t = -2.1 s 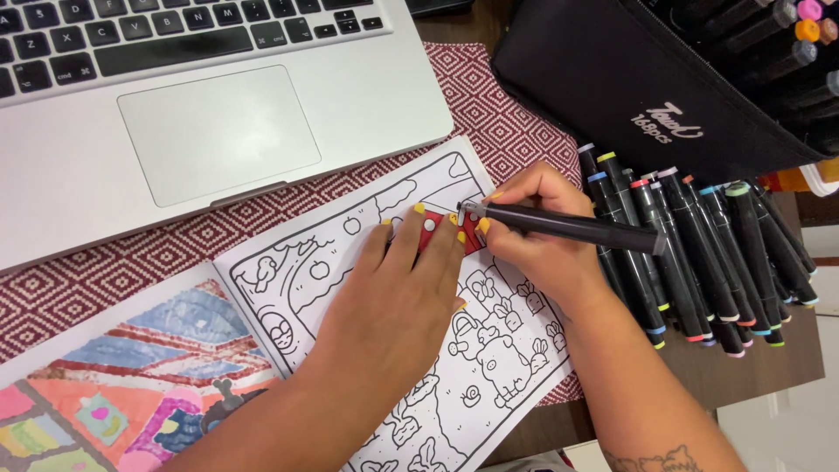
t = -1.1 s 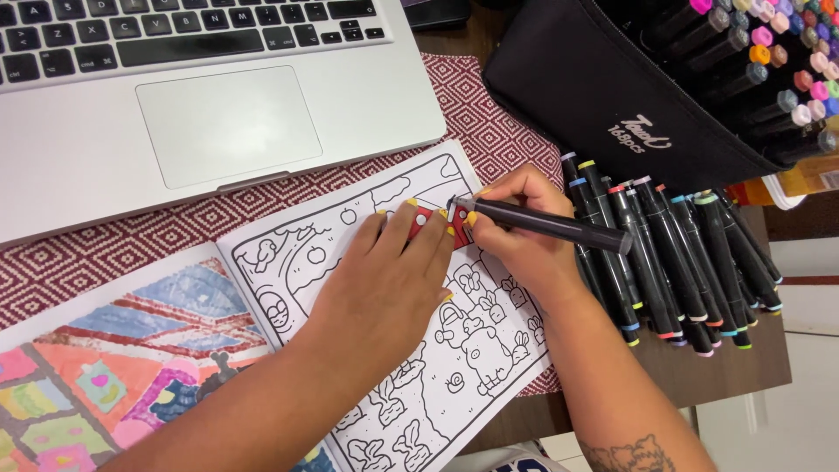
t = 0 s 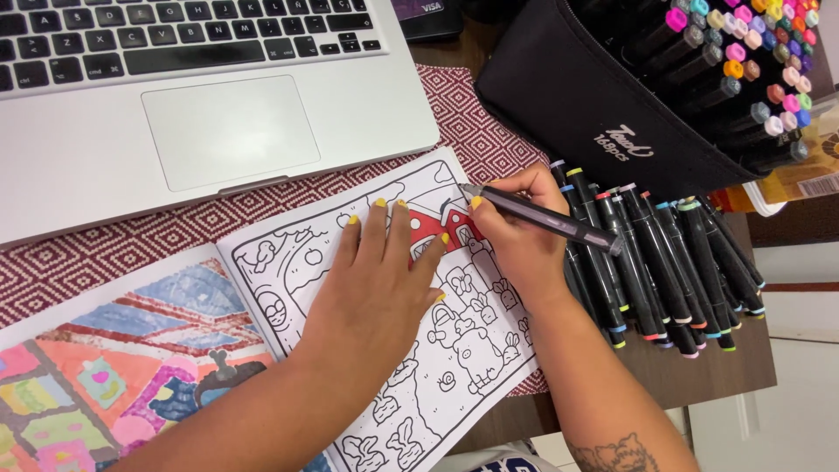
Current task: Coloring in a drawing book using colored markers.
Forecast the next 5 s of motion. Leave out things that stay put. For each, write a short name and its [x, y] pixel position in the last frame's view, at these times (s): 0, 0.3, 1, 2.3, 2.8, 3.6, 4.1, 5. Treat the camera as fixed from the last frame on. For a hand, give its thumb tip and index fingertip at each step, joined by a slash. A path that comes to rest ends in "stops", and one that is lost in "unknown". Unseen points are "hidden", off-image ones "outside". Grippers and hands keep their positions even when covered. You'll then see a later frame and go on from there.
black marker with gray tip: [543, 218] [537, 217] [519, 226] [500, 227] [568, 212] [572, 205] [519, 176] [518, 177]
open coloring book: [286, 367] [286, 367] [286, 367] [286, 367] [278, 361] [265, 356] [264, 340] [266, 343]
left hand: [439, 293]/[435, 230] [436, 293]/[435, 228] [437, 290]/[441, 229] [436, 289]/[434, 236] [444, 291]/[450, 235] [429, 303]/[461, 246] [435, 306]/[453, 251] [435, 303]/[448, 247]
right hand: [476, 201]/[498, 191] [471, 199]/[493, 190] [461, 204]/[477, 195] [440, 212]/[450, 197] [508, 189]/[525, 174] [495, 220]/[502, 194] [457, 205]/[458, 182] [454, 204]/[457, 184]

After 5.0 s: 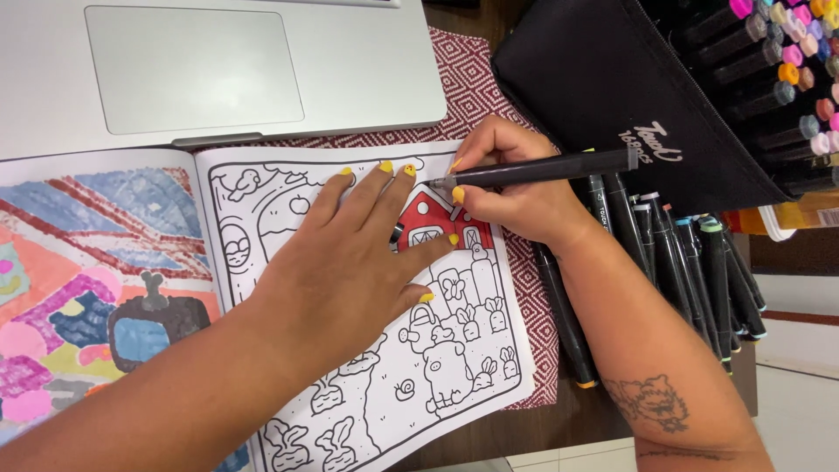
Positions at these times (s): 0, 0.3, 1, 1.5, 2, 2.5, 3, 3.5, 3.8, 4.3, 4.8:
black marker with gray tip: [537, 170] [542, 168] [551, 167] [545, 164] [555, 163] [549, 161] [663, 305] outside outside outside outside
black marker cap: [396, 235] [396, 234] [395, 233] [396, 234] [396, 232] [400, 236] [442, 240] [591, 436] outside outside hidden
left hand: [428, 300]/[450, 238] [427, 299]/[450, 236] [425, 297]/[450, 238] [427, 298]/[449, 238] [427, 296]/[451, 238] [433, 295]/[460, 242] [421, 260]/[453, 222] [571, 455]/[613, 392] outside/[597, 462] outside outside
right hand: [462, 192]/[467, 170] [464, 192]/[471, 172] [474, 196]/[485, 182] [470, 193]/[477, 173] [482, 196]/[490, 183] [474, 185]/[484, 163] [597, 301]/[560, 239] outside/[626, 409] outside outside outside

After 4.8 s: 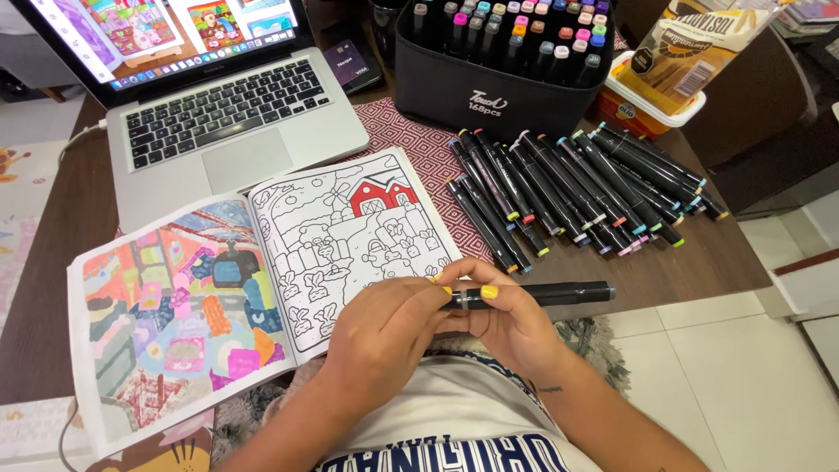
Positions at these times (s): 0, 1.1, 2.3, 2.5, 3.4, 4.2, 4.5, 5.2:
black marker with gray tip: [527, 295] [533, 297] [530, 276] [540, 273] [510, 274] [471, 276] [468, 272] [468, 281]
open coloring book: [271, 281] [271, 281] [271, 281] [280, 283] [269, 316] [261, 306] [266, 296] [270, 269]
black marker cap: hidden [412, 295] hidden hidden [409, 339] hidden hidden hidden
left hand: [441, 314]/[440, 292] [424, 309]/[415, 283] [438, 308]/[429, 285] [435, 310]/[429, 278] [416, 354]/[410, 320] unknown
right hand: [485, 286]/[444, 280] [504, 270]/[472, 270] [490, 256]/[478, 249] [509, 250]/[491, 245] [476, 245]/[482, 225] [432, 270]/[450, 233] [431, 264]/[447, 234] [432, 263]/[452, 245]

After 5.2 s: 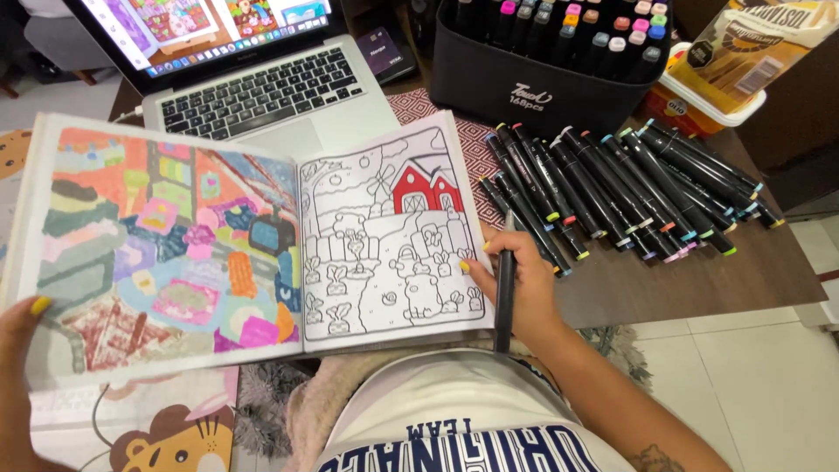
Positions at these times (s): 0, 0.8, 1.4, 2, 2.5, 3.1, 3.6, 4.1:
black marker with gray tip: [505, 286] [486, 300] [521, 259] [516, 267] [515, 263] [518, 248] [509, 250] [513, 241]
open coloring book: [299, 252] [287, 240] [278, 261] stops
right hand: [468, 263]/[492, 247] [450, 302]/[467, 265] [482, 248]/[483, 218] [472, 257]/[471, 235] [470, 274]/[467, 245] [470, 257]/[477, 239] [460, 259]/[468, 241] [463, 257]/[468, 238]

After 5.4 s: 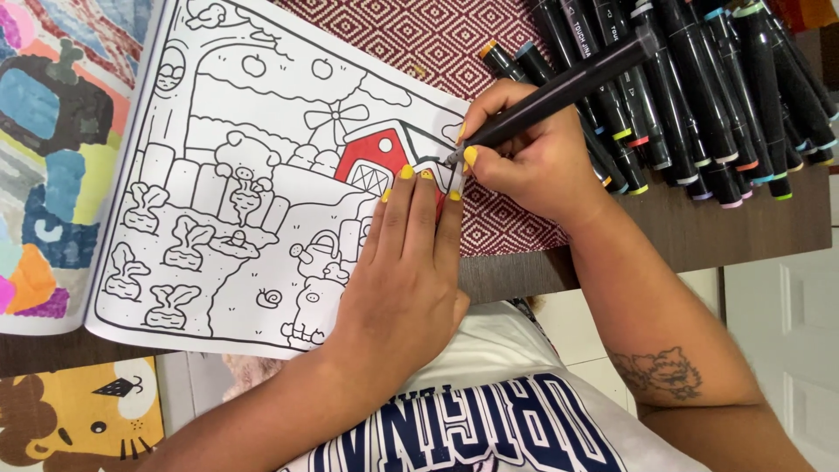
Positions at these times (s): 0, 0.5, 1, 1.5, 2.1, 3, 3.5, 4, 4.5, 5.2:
black marker with gray tip: [553, 98] [552, 103] [552, 97] [551, 98] [510, 128] [516, 112] [514, 113] [518, 117] [522, 113] [516, 117]
left hand: [454, 281]/[443, 190] [451, 281]/[441, 190] [450, 282]/[441, 196] [450, 282]/[441, 198] [450, 286]/[448, 208] stops
right hand: [471, 154]/[473, 134] [471, 151]/[470, 129] [474, 154]/[472, 134] [474, 155]/[474, 136] [439, 151]/[441, 124] [444, 151]/[446, 129] [443, 149]/[443, 125] [450, 156]/[450, 138] [451, 152]/[449, 128] [445, 148]/[447, 123]

